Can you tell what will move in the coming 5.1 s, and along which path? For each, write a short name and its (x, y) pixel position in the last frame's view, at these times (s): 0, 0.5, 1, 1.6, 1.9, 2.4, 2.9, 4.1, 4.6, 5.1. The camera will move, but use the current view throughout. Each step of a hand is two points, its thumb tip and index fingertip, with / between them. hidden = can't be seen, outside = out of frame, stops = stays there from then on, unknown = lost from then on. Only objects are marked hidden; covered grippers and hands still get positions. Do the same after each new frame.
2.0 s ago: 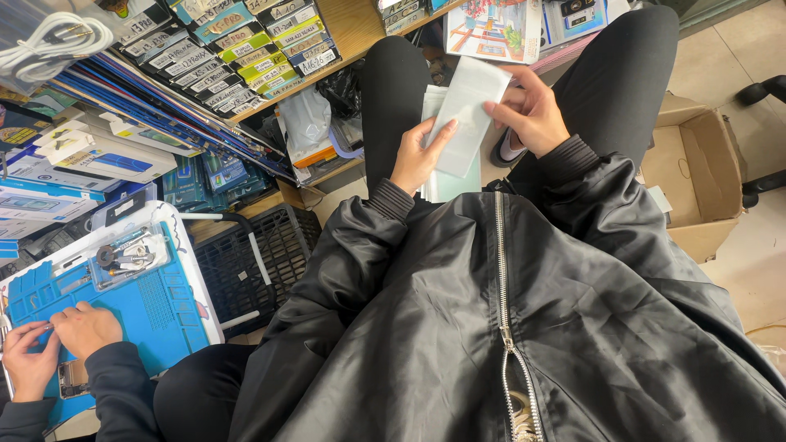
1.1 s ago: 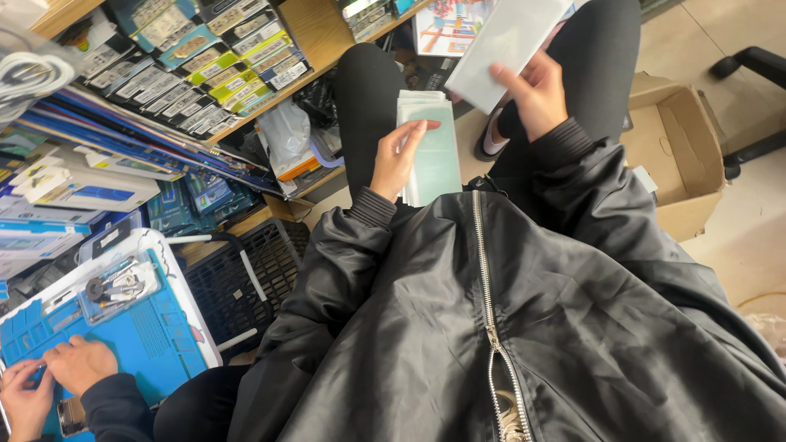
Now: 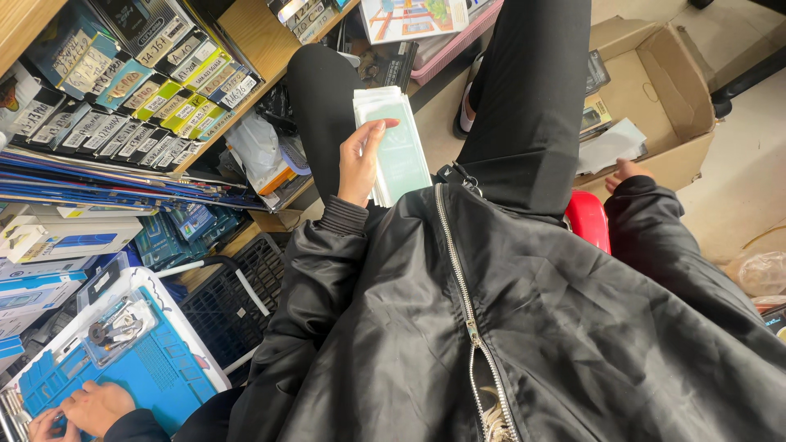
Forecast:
stack of sleeved screen protectors: (393, 147) (388, 148) (381, 147) (382, 147) (383, 147) (371, 151) (366, 154) (376, 151) stops
translucent white protector sleeve: hidden hidden (389, 152) (389, 149) (390, 149) (392, 145) (389, 146) (397, 146) (400, 139) (403, 135)
left hand: (380, 122)/(400, 126) (384, 132)/(386, 118) (381, 134)/(372, 111) (372, 128)/(366, 105) (373, 128)/(363, 103) (372, 126)/(369, 112) (372, 130)/(358, 154) (408, 157)/(404, 141) (407, 156)/(400, 159) (409, 161)/(406, 152)
right hand: (617, 156)/(616, 169) outside (392, 110)/(390, 103) (395, 105)/(399, 101) (395, 105)/(401, 103) (397, 91)/(404, 91) (392, 96)/(397, 97) (395, 100)/(403, 111) (398, 92)/(412, 107) (407, 75)/(419, 94)

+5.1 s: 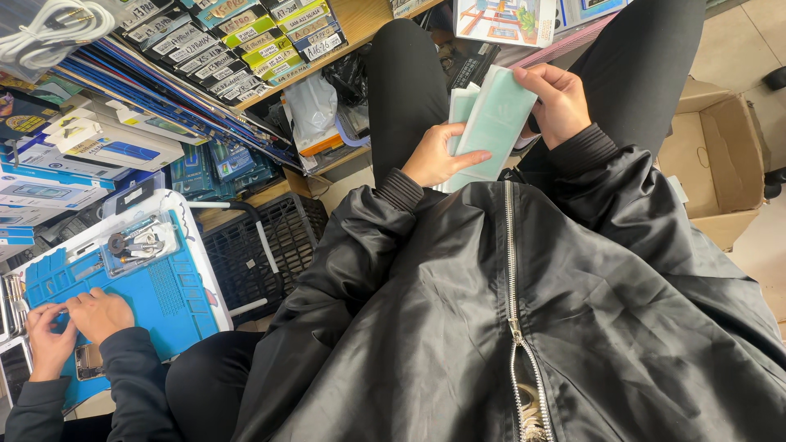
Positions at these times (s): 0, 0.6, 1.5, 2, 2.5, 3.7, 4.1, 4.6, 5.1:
stack of sleeved screen protectors: (458, 133) (460, 132) (461, 131) (458, 133) (464, 150) (449, 139) stops
translucent white protector sleeve: (493, 126) (495, 131) (489, 138) (483, 127) (465, 110) (443, 105) stops
green tempered glass screen protector: (495, 125) (502, 116) (519, 90) (577, 49) (505, 97) (474, 72) (478, 71) (473, 71) (482, 74)
left hand: (491, 153)/(488, 145) (492, 156)/(465, 159) (487, 141)/(481, 153) (473, 124)/(459, 146) (468, 116)/(440, 139) (439, 98)/(452, 113) (443, 100)/(440, 127) (438, 97)/(438, 123) (444, 102)/(453, 119)
right hand: (516, 69)/(522, 91) (524, 67)/(530, 87) (537, 57)/(529, 60) (633, 27)/(619, 14) (540, 53)/(533, 66) (463, 126)/(451, 100) (474, 112)/(464, 82) (476, 110)/(464, 80) (506, 76)/(503, 40)

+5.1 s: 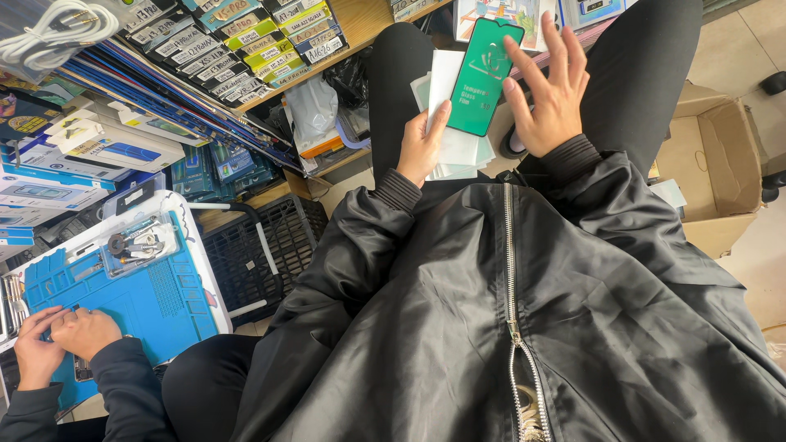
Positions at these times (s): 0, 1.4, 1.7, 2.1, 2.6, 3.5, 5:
green tempered glass screen protector: (484, 77) (489, 81) (501, 93) (486, 84) (475, 70) (489, 78) (461, 71)
left hand: (446, 105)/(454, 122) (451, 108)/(442, 135) (461, 115)/(470, 127) (448, 107)/(439, 135) (437, 100)/(453, 102) (449, 106)/(438, 134) (440, 100)/(443, 122)
right hand: (507, 80)/(504, 44) (476, 112)/(470, 74) (506, 77)/(514, 35) (470, 117)/(461, 87) (470, 125)/(452, 115) (515, 78)/(522, 36) (480, 110)/(464, 87)

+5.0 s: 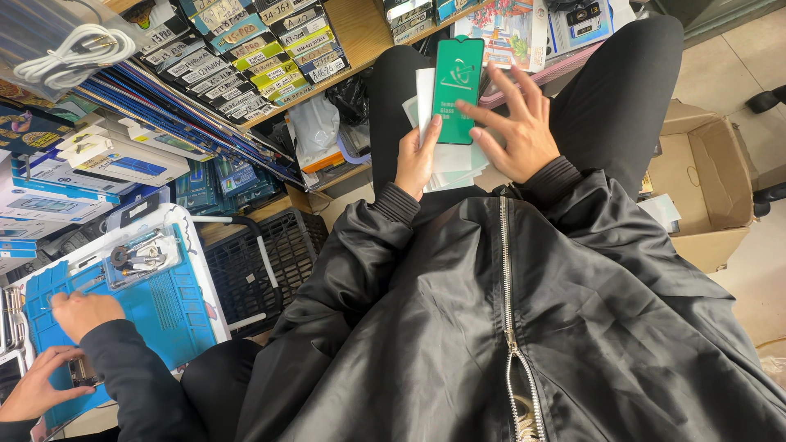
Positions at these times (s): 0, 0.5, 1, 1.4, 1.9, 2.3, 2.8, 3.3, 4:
stack of sleeved screen protectors: (448, 156) (458, 160) (458, 159) (461, 160) (460, 161) (446, 143) (457, 141) stops
translucent white protector sleeve: (434, 123) (452, 129) (455, 130) (458, 131) (460, 131) (451, 152) (461, 156) stops
green tempered glass screen protector: (457, 92) (480, 106) (483, 109) (487, 111) (491, 112) (480, 138) (540, 71) (534, 71) (544, 64)
left hand: (438, 118)/(440, 139) (455, 129)/(451, 150) (459, 131)/(452, 153) (461, 133)/(450, 156) (463, 134)/(453, 157) (457, 125)/(468, 143) (464, 135)/(471, 140) stops
right hand: (475, 128)/(460, 106) (488, 109)/(483, 77) (484, 113)/(480, 81) (486, 110)/(483, 78) (504, 97)/(548, 46) (491, 115)/(491, 108) (573, 62)/(571, 56) (566, 63)/(565, 64) (579, 59)/(578, 56)

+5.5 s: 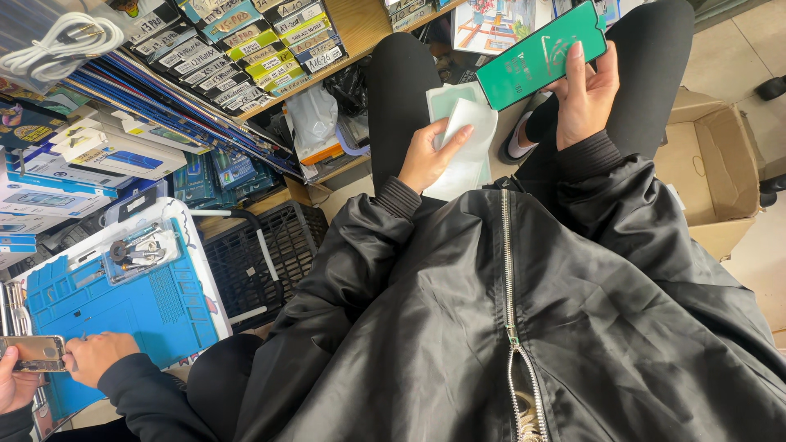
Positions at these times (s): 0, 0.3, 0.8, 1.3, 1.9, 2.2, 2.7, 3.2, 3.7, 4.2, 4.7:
green tempered glass screen protector: (542, 56) (552, 50) (543, 54) (549, 51) (543, 55) (540, 55) (540, 56) (528, 63) (512, 79) (484, 107) (460, 145)
left hand: (469, 129)/(473, 134) (472, 131)/(476, 132) (468, 128)/(474, 128) (472, 131)/(476, 133) (472, 131)/(478, 132) (471, 130)/(475, 134) (474, 134)/(475, 138) (467, 128)/(464, 143) (466, 126)/(474, 135) (465, 126)/(460, 144) (459, 121)/(462, 137)
right hand: (576, 46)/(575, 42) (589, 44)/(586, 37) (578, 45)/(576, 43) (587, 45)/(584, 36) (577, 46)/(575, 45) (576, 48)/(575, 45) (575, 47)/(573, 46) (562, 54)/(564, 34) (538, 66)/(553, 56) (505, 89)/(508, 60) (476, 129)/(474, 107)

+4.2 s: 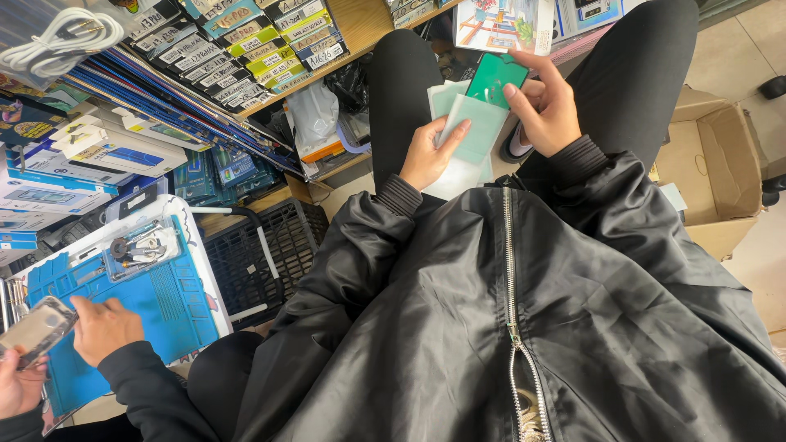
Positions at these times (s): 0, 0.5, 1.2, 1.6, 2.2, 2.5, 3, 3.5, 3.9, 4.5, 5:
stack of sleeved screen protectors: (457, 135) (454, 128) (461, 143) (478, 133) (475, 134) (479, 136) (468, 138) (469, 142) (465, 141) (452, 134) (450, 136)
translucent white protector sleeve: (465, 145) (462, 146) (484, 106) (616, 42) (717, 194) (671, 203) stops
green tempered glass screen protector: (486, 104) (463, 143) (478, 108) (568, 54) (694, 199) (651, 209) hidden hidden hidden hidden hidden
pale green sleeved screen protector: hidden hidden hidden hidden hidden hidden hidden (472, 148) (472, 143) (478, 130) (475, 140)
left hand: (468, 124)/(463, 142) (462, 118)/(464, 135) (467, 119)/(474, 120) (476, 115)/(489, 125) (474, 117)/(485, 129) (479, 118)/(489, 130) (470, 123)/(481, 121) (478, 137)/(477, 116) (465, 122)/(467, 99) (463, 120)/(463, 109) (468, 124)/(456, 143)
right hand: (508, 86)/(512, 57) (479, 126)/(477, 104) (494, 104)/(492, 97) (591, 54)/(593, 40) (690, 208)/(696, 207) (664, 219)/(678, 229) (716, 43)/(719, 39) (486, 110)/(483, 95) (491, 108)/(496, 91) (505, 93)/(508, 80) (511, 82)/(499, 96)

